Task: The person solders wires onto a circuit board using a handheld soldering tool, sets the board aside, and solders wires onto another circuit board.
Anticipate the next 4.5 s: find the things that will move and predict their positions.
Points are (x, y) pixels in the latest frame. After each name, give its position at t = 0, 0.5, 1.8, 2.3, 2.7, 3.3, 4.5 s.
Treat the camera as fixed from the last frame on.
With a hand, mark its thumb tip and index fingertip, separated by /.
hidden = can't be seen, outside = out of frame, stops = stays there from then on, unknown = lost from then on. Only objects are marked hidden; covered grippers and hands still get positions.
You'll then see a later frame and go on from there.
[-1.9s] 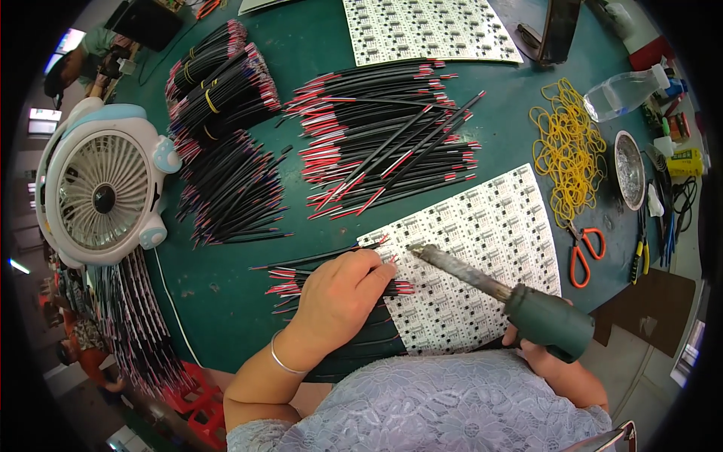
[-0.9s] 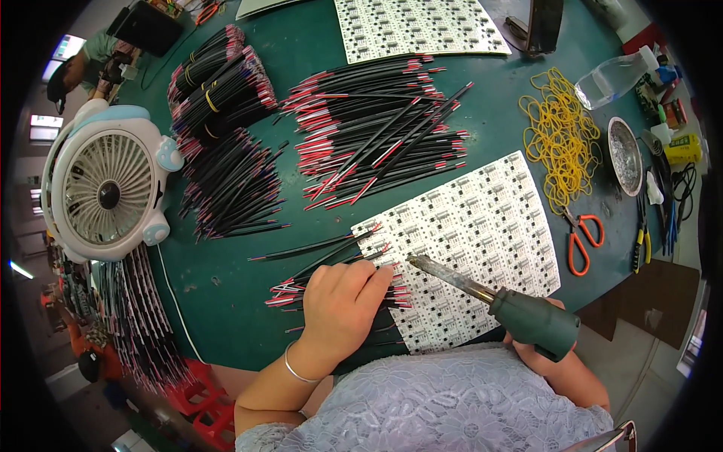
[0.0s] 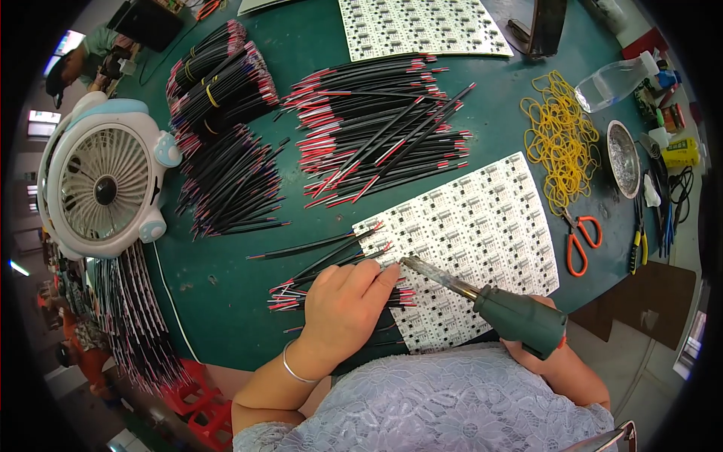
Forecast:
green soldering gun: (503, 310) (511, 311) (505, 317) (522, 315) (520, 316) (509, 323) (506, 328)
bunch of black wires with red and white tips: (339, 298) (339, 299) (339, 297) (338, 298) (342, 315) stops
left hand: (382, 289)/(392, 269) (383, 287)/(393, 270) (384, 286)/(393, 273) (372, 292)/(394, 274) (372, 307)/(392, 292) (380, 304)/(399, 291) (384, 304)/(400, 289)
right hand: (500, 343)/(501, 315) (506, 338)/(502, 320) (502, 346)/(501, 327) (509, 339)/(502, 325) (508, 345)/(504, 326) (505, 344)/(504, 329) (503, 350)/(498, 332)

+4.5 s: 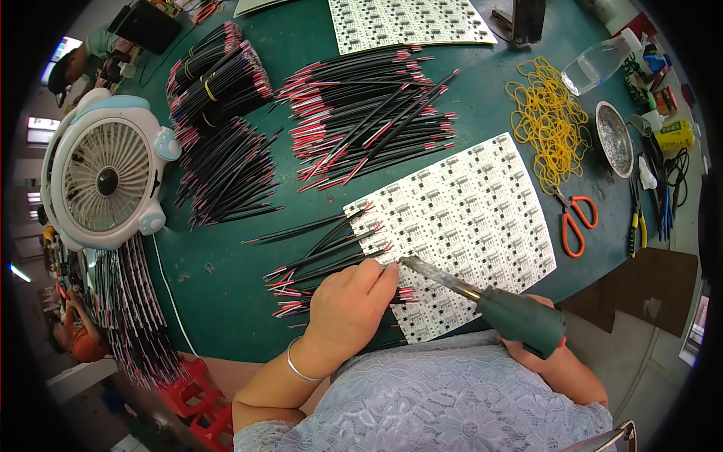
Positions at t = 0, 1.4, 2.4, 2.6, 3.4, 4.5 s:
green soldering gun: (504, 311) (500, 315) (497, 327) (497, 328) (530, 330) (516, 336)
bunch of black wires with red and white tips: (341, 299) (341, 298) (341, 295) (341, 296) (343, 316) (345, 317)
left hand: (378, 288)/(394, 271) (387, 285)/(391, 274) (380, 284)/(393, 273) (379, 284)/(393, 273) (377, 308)/(383, 293) (379, 305)/(395, 292)
right hand: (502, 334)/(495, 314) (499, 342)/(499, 319) (481, 342)/(485, 330) (485, 342)/(486, 331) (517, 344)/(511, 326) (499, 348)/(494, 332)

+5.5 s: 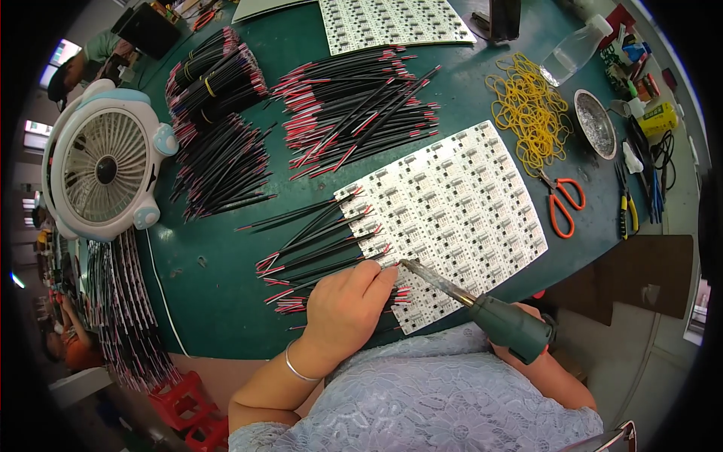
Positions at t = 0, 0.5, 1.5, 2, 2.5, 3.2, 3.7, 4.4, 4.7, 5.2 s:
green soldering gun: (494, 319) (502, 320) (500, 321) (503, 322) (523, 318) (513, 324) (504, 325) (507, 326) (504, 326) (501, 330)
bunch of black wires with red and white tips: (340, 301) (341, 301) (340, 298) (341, 300) (344, 311) stops
left hand: (383, 289)/(389, 273) (378, 289)/(392, 276) (380, 285)/(391, 277) (379, 287)/(391, 276) (381, 309)/(386, 294) (380, 307)/(395, 292) stops
right hand: (486, 328)/(485, 320) (484, 340)/(491, 320) (490, 336)/(492, 326) (490, 338)/(492, 325) (505, 337)/(504, 325) (503, 345)/(496, 330) (495, 341)/(493, 333) (497, 348)/(499, 331) stops

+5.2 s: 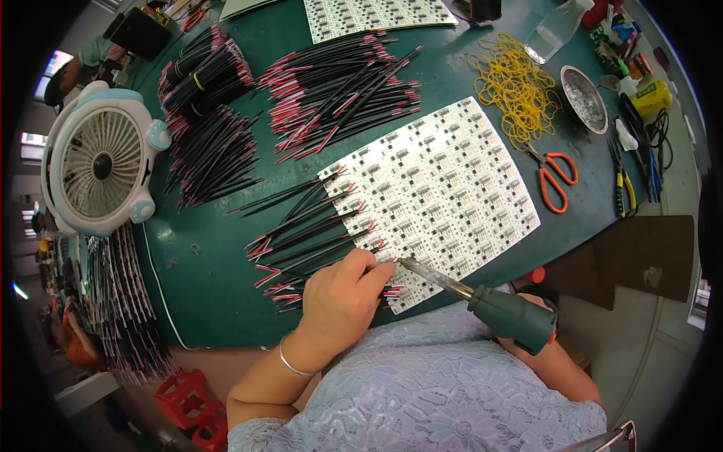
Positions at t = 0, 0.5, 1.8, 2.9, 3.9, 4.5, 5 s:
green soldering gun: (496, 310) (510, 309) (517, 199) (552, 242) (524, 313) (506, 315) (502, 318)
bunch of black wires with red and white tips: (336, 295) (336, 293) (155, 300) (344, 308) stops
left hand: (370, 288)/(388, 270) (370, 286)/(388, 270) (89, 322)/(83, 284) (380, 305)/(397, 291) (385, 306)/(399, 288) (390, 298)/(396, 286) (392, 296)/(396, 288)
right hand: (495, 325)/(491, 313) (497, 328)/(499, 309) (511, 229)/(494, 198) (540, 280)/(530, 241) (515, 336)/(510, 319) (501, 338)/(499, 324) (501, 338)/(499, 322)

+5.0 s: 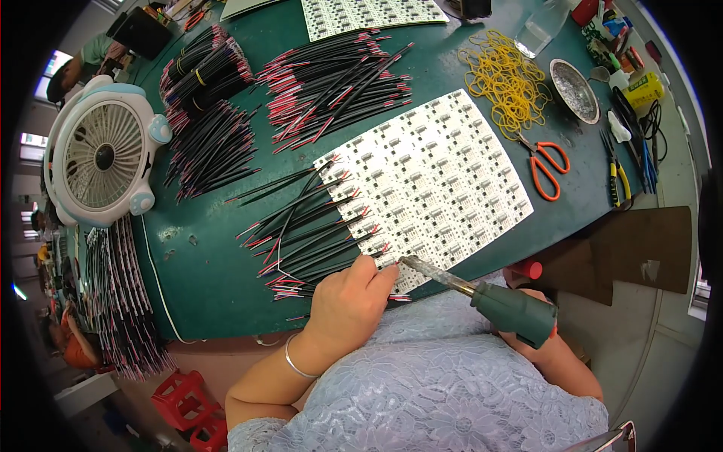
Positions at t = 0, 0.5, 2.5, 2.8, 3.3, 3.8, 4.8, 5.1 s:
green soldering gun: (498, 306) (505, 307) (521, 107) (517, 111) (526, 115) (549, 303) (510, 315) (506, 316)
bunch of black wires with red and white tips: (340, 294) (337, 292) (263, 279) (153, 271) (332, 293) (347, 311) (352, 314) (352, 315)
left hand: (386, 284)/(390, 275) (383, 285)/(392, 273) (285, 255)/(292, 253) (103, 254)/(120, 245) (369, 287)/(381, 275) (381, 303)/(397, 293) (391, 304)/(399, 287) (392, 303)/(399, 289)
right hand: (498, 326)/(495, 310) (500, 330)/(498, 316) (526, 131)/(497, 114) (511, 136)/(502, 116) (520, 138)/(505, 119) (536, 335)/(526, 312) (504, 340)/(502, 325) (504, 341)/(501, 322)

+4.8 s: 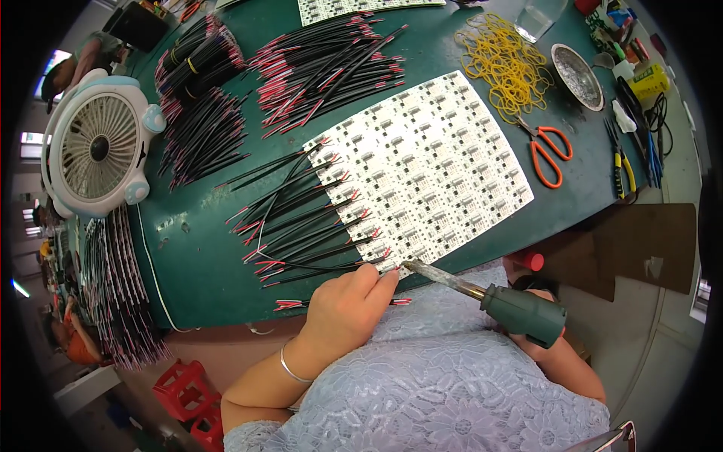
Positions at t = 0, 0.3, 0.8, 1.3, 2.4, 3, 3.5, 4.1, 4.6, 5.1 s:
green soldering gun: (508, 307) (504, 309) (509, 311) (511, 312) (510, 307) (566, 272) (526, 119) (538, 130) stops
bunch of black wires with red and white tips: (342, 303) (342, 304) (342, 303) (342, 300) (341, 299) (342, 300) (173, 272) (318, 45) hidden hidden
bunch of short black wires: hidden hidden hidden hidden hidden hidden hidden hidden (197, 124) (120, 150)
left hand: (382, 293)/(391, 276) (384, 291)/(390, 277) (375, 290)/(393, 278) (381, 288)/(393, 279) (376, 289)/(394, 279) (377, 290)/(393, 281) (147, 246)/(165, 237) (347, 63)/(341, 34) (207, 128)/(206, 112) (118, 137)/(123, 132)
right hand: (501, 334)/(499, 318) (501, 335)/(498, 315) (502, 337)/(501, 323) (500, 338)/(499, 320) (505, 336)/(504, 316) (563, 311)/(547, 260) (525, 142)/(502, 128) (539, 145)/(517, 130) (538, 144)/(515, 130) (538, 141)/(510, 130)

